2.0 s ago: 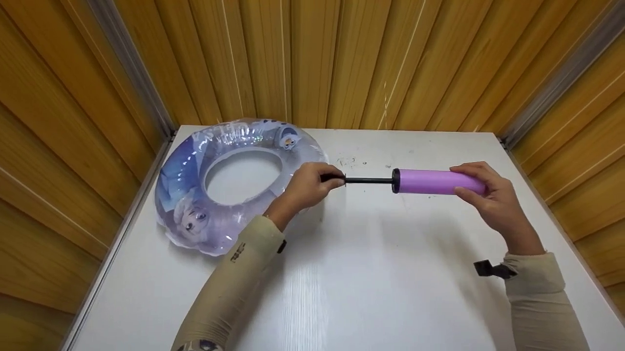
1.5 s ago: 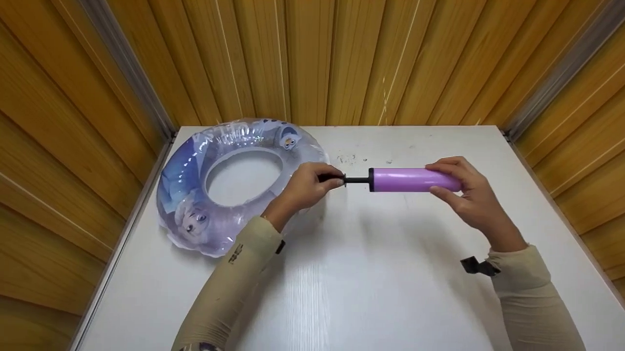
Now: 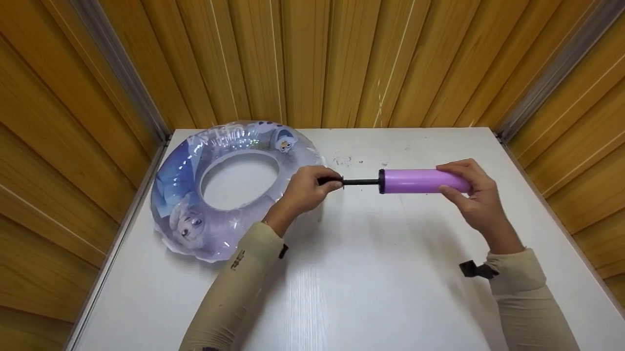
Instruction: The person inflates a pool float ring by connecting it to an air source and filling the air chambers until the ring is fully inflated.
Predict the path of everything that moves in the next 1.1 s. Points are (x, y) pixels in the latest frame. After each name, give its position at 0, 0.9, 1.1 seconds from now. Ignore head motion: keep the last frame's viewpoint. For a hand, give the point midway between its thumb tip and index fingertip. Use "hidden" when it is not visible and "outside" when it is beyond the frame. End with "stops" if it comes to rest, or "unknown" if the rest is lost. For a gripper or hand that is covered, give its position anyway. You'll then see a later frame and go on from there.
purple hand air pump: (410, 181) (388, 193) (411, 183)
right hand: (442, 180) (420, 193) unknown

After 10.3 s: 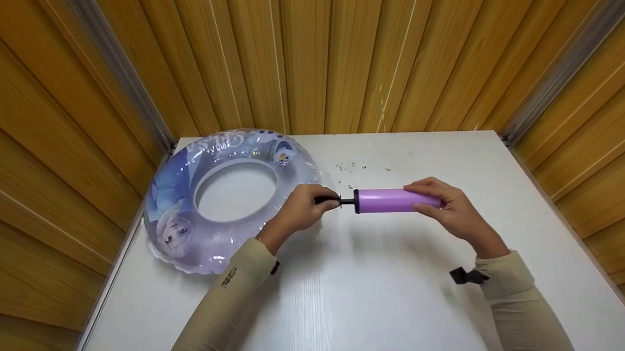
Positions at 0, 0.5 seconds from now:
purple hand air pump: (387, 201) (377, 209)

